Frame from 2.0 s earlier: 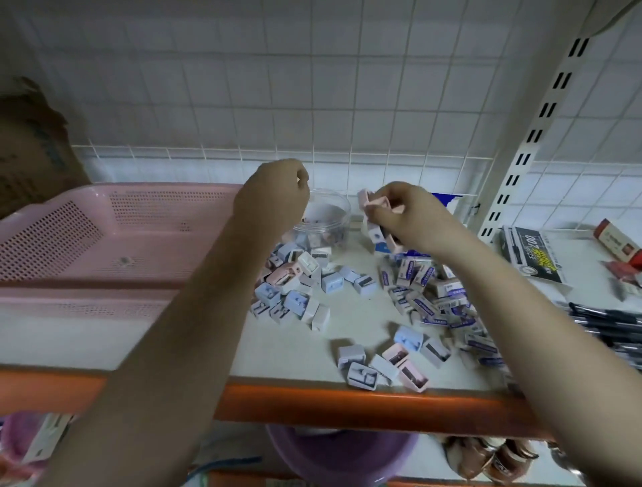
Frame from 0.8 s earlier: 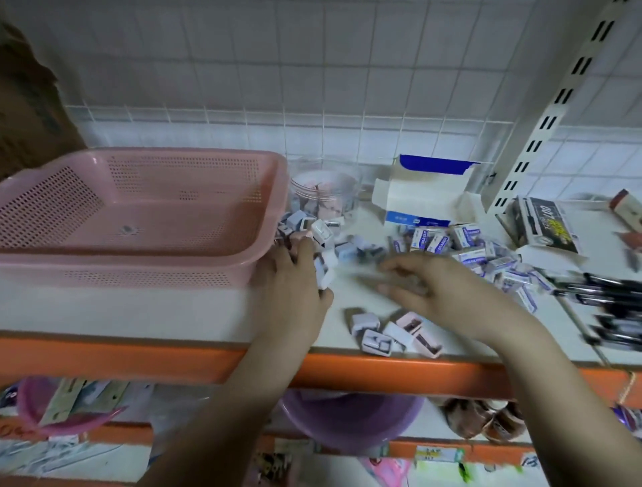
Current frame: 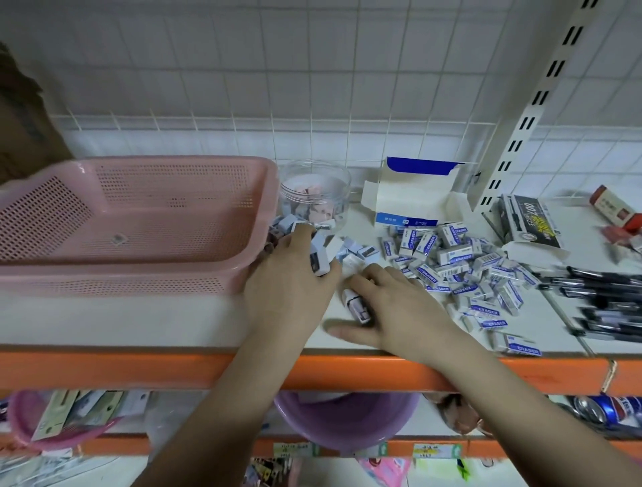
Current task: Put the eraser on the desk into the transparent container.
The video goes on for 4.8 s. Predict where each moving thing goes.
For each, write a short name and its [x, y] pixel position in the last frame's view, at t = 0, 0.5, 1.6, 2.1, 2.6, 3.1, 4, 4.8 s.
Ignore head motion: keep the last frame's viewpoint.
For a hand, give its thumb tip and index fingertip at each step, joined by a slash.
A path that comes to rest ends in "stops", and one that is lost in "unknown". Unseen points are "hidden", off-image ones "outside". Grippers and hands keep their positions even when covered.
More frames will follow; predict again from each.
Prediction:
bunch of blue and white sharpeners: [319, 256] [315, 146] hidden hidden hidden hidden hidden hidden
bunch of pastel sharpeners: [357, 306] [363, 297] [326, 132] hidden hidden hidden hidden hidden
bunch of white sharpeners: hidden [294, 270] [304, 258] [309, 255] [307, 260] [315, 263] [325, 165] hidden
bunch of pale blue sharpeners: [356, 252] [356, 252] [356, 252] [356, 252] [339, 255] [346, 259] [399, 274] [378, 151]
bunch of pink and white sharpeners: hidden hidden hidden hidden hidden hidden [299, 259] [305, 235]
left hand: [333, 254]/[313, 230] [321, 167]/[315, 164] [322, 272]/[277, 252] [310, 282]/[291, 258] [304, 258]/[287, 243] [313, 294]/[299, 275] [331, 169]/[331, 164] [334, 261]/[322, 244]
right hand: [331, 326]/[340, 290] [343, 301]/[364, 301] [301, 127]/[315, 146] [327, 153]/[321, 162] [331, 264]/[327, 225] [343, 262]/[346, 239] [390, 281]/[389, 278] [370, 153]/[370, 152]

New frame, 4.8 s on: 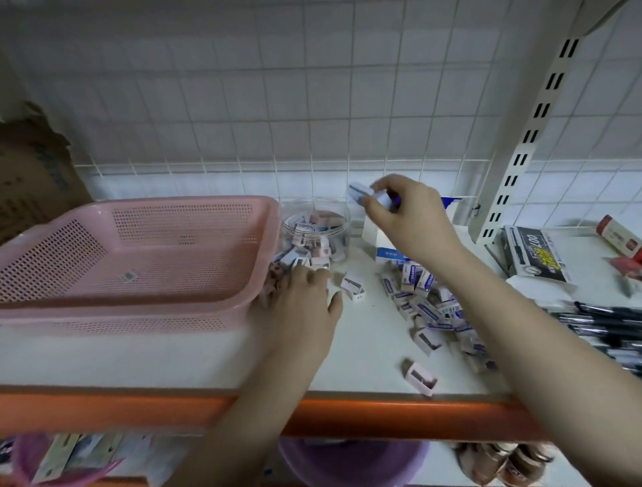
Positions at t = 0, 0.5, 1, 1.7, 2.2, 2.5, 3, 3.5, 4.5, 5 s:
bunch of pale blue sharpeners: [369, 196] [304, 203] hidden hidden hidden hidden hidden hidden hidden hidden
bunch of pink and white sharpeners: [304, 273] [301, 291] [303, 296] [316, 297] [314, 217] [316, 195] hidden hidden hidden hidden
white sharpener: [352, 288] [352, 288] [352, 288] [348, 289] [382, 303] [396, 323] [388, 348] [392, 229] hidden hidden
pink sharpener: [420, 379] [420, 379] [420, 379] [420, 379] [420, 379] [420, 379] [409, 389] [403, 239] hidden hidden
small bunch of pastel sharpeners: hidden hidden hidden hidden [316, 298] [316, 298] [316, 298] [331, 294] [320, 294] [317, 299]
left hand: [334, 297]/[322, 280] [315, 315]/[294, 287] [324, 328]/[307, 300] [320, 303]/[317, 288] [327, 222]/[326, 215] [330, 204]/[323, 195] [323, 205]/[331, 196] [334, 302]/[333, 289] [334, 300]/[318, 275] [335, 302]/[313, 280]
right hand: [365, 194]/[366, 193] [307, 202]/[311, 197] [335, 226]/[332, 224] [347, 284]/[351, 275] [367, 309]/[360, 304] [373, 330]/[372, 311] [385, 350]/[375, 331] [390, 237]/[383, 218] [399, 307]/[415, 305] [393, 284]/[365, 270]

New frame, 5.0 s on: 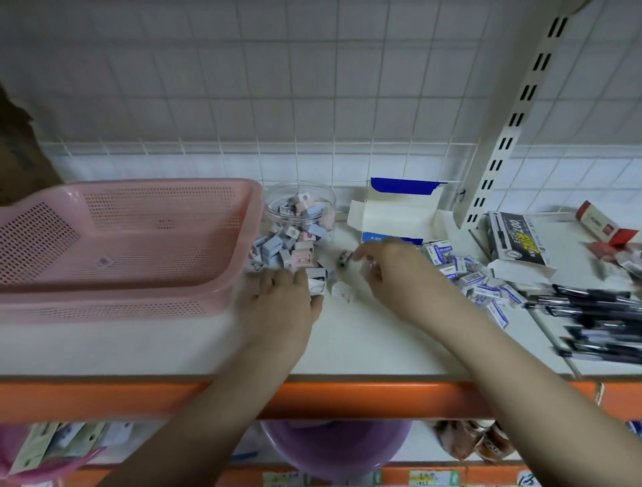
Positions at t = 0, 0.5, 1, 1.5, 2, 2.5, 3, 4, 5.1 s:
small bunch of pastel sharpeners: [301, 284] [280, 296] [295, 190] [303, 193] hidden hidden hidden hidden hidden
small bunch of white sharpeners: [329, 284] [308, 280] [303, 288] [325, 294] [351, 200] [287, 176] [285, 192] hidden hidden
bunch of blue and pink sharpeners: hidden [285, 254] [285, 254] [285, 254] [303, 240] [286, 252] [285, 264] [290, 290] [268, 297]
left hand: [319, 287]/[298, 265] [293, 285]/[277, 297] [305, 176]/[278, 198] [302, 184]/[298, 181] [308, 243]/[304, 230] [304, 253]/[270, 238] [316, 269]/[292, 241] [303, 292]/[289, 284] [298, 295]/[274, 301]
right hand: [377, 268]/[349, 254] [299, 273]/[315, 253] [287, 292]/[297, 261] [310, 289]/[330, 267] [335, 198]/[352, 193] [275, 183]/[284, 172] [285, 199]/[270, 187] [314, 189]/[308, 187] [276, 257]/[283, 240]

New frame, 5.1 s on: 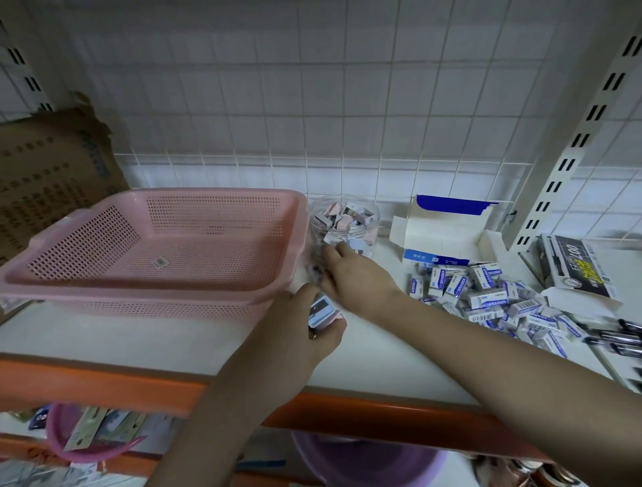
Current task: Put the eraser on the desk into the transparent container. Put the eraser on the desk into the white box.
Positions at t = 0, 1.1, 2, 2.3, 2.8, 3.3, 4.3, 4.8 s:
bunch of blue and pink sharpeners: [322, 312] [359, 198] [347, 209] hidden hidden hidden hidden hidden
small bunch of blue and white sharpeners: [321, 271] [396, 284] [420, 266] [412, 237] [337, 197] hidden hidden hidden
white eraser in blue sleeve: hidden hidden hidden hidden hidden hidden [526, 279] [477, 241]
white eraser in blue sleeve: hidden hidden hidden hidden hidden hidden [419, 281] [405, 284]
left hand: [345, 310]/[323, 314] [365, 201]/[353, 193] [358, 205]/[348, 198] [323, 204]/[330, 204] [351, 293]/[359, 281] [401, 292]/[400, 277] [424, 280]/[431, 277] [408, 281]/[405, 261]
right hand: [318, 269]/[325, 252] [387, 285]/[383, 282] [405, 265]/[402, 266] [398, 235]/[394, 233] [325, 199]/[321, 196] [415, 198]/[405, 196] [509, 289]/[517, 276] [471, 244]/[469, 243]

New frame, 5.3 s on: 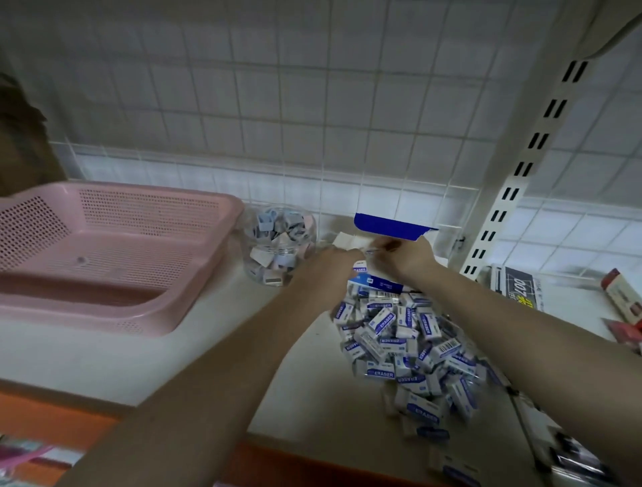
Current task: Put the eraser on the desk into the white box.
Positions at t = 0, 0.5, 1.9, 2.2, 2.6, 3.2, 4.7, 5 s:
white eraser in blue sleeve: [358, 266] [351, 264] [365, 251] [363, 251] stops
white eraser in blue sleeve: hidden hidden hidden hidden [451, 338] [416, 264] [358, 254] [358, 254]
white eraser in blue sleeve: hidden hidden hidden hidden [353, 301] [332, 315] [338, 276] [402, 264]
left hand: [345, 268]/[362, 251] [349, 267]/[357, 254] [343, 246]/[359, 254] [366, 258]/[374, 253] [364, 306]/[365, 286] [328, 322]/[328, 305] [332, 268]/[341, 262] [394, 260]/[398, 249]
right hand: [377, 252]/[377, 251] [377, 257]/[361, 255] [416, 354]/[425, 319] [456, 368]/[433, 329] [450, 353]/[442, 317] [387, 265]/[387, 271] [393, 262]/[389, 256] [456, 314]/[446, 317]

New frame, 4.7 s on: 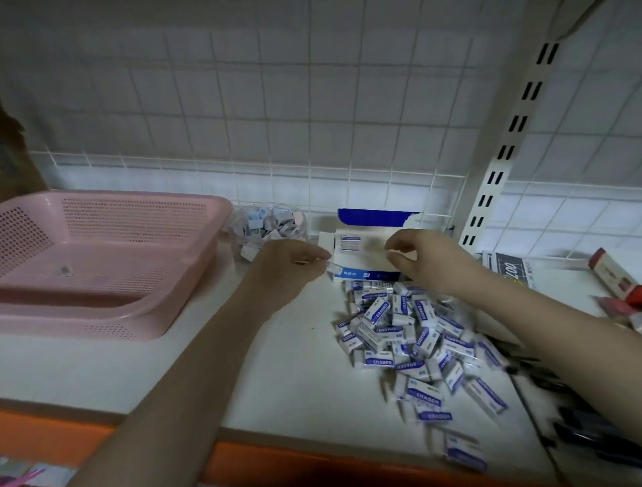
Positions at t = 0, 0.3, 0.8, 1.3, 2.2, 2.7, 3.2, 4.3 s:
white eraser in blue sleeve: [332, 267] [395, 254] [377, 252] [368, 252] [351, 251] [351, 251] [351, 251] hidden
white eraser in blue sleeve: hidden hidden [457, 349] [464, 321] [389, 245] [376, 247] [373, 248] hidden
white eraser in blue sleeve: hidden hidden hidden hidden [339, 307] [295, 297] [318, 281] [378, 244]
left hand: [326, 260]/[334, 254] [387, 251]/[390, 240] [364, 245]/[371, 244] [385, 252]/[396, 253] [336, 302]/[344, 298] [298, 302]/[303, 285] [329, 290]/[323, 282] [370, 237]/[371, 240]
right hand: [386, 252]/[382, 247] [452, 298]/[442, 301] [445, 346]/[429, 322] [454, 323]/[451, 314] [387, 254]/[385, 246] [388, 243]/[387, 248] [387, 242]/[381, 243] [425, 308]/[420, 285]

